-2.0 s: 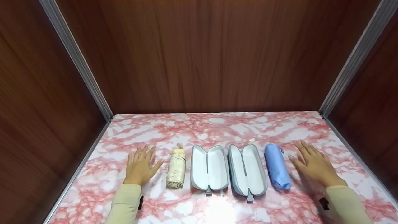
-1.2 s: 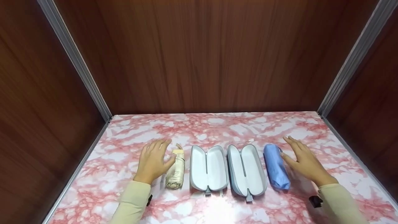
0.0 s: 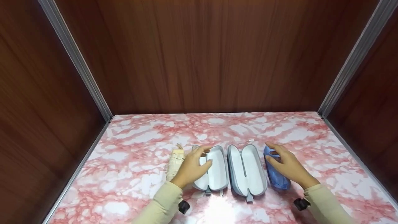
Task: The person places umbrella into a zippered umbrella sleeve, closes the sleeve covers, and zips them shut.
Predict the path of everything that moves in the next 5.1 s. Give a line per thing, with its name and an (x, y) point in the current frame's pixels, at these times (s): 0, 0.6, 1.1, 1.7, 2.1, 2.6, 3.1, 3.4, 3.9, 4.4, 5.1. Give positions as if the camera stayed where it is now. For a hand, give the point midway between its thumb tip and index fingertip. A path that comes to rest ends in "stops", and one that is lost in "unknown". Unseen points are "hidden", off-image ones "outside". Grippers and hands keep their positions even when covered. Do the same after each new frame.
left hand: (215, 151) (230, 156) (237, 156) (240, 157) (240, 159) (240, 159) (239, 163) stops
right hand: (268, 148) (263, 152) (262, 154) (262, 154) (262, 156) (262, 158) (262, 158) (262, 158) (262, 156) (275, 151) (278, 157)

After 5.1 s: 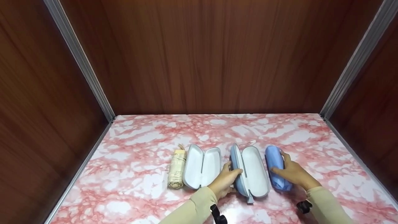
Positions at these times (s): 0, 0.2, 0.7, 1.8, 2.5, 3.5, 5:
folded blue umbrella: (278, 168) (278, 168) (277, 167) (258, 164) (256, 169) (258, 170) (258, 171)
right hand: (279, 158) (278, 158) (278, 156) (259, 152) (255, 157) (257, 161) (259, 153)

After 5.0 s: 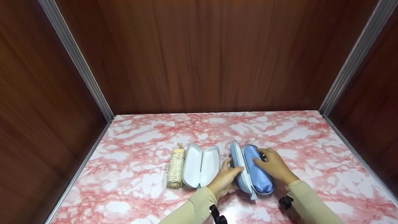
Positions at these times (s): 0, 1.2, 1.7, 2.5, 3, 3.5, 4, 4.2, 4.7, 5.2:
left hand: (241, 160) (252, 163) (258, 165) (264, 166) (265, 168) stops
right hand: (258, 151) (263, 154) (263, 154) (265, 154) (266, 154) (267, 153) (263, 156) (262, 158) stops

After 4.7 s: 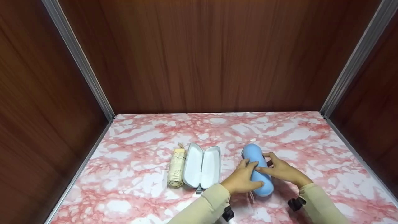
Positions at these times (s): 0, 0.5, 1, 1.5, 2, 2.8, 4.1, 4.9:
left hand: (263, 169) (260, 169) (248, 157) (246, 147) (242, 148) (240, 151) (237, 142) (239, 142)

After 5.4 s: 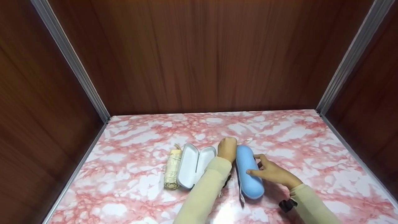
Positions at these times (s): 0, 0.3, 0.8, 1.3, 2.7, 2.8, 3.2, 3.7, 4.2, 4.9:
left hand: (236, 142) (237, 143) (238, 150) (247, 158) (250, 158) stops
right hand: (253, 160) (253, 161) (253, 160) (254, 161) (258, 155) (258, 153) (254, 144) (247, 141) (239, 143) (241, 140)

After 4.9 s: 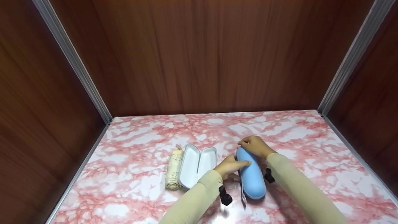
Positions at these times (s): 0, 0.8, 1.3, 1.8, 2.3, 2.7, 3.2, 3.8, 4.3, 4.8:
right hand: (242, 141) (244, 141) (246, 140) (249, 140) (252, 143) (251, 145) (253, 146) (255, 147) (256, 147) (259, 151)

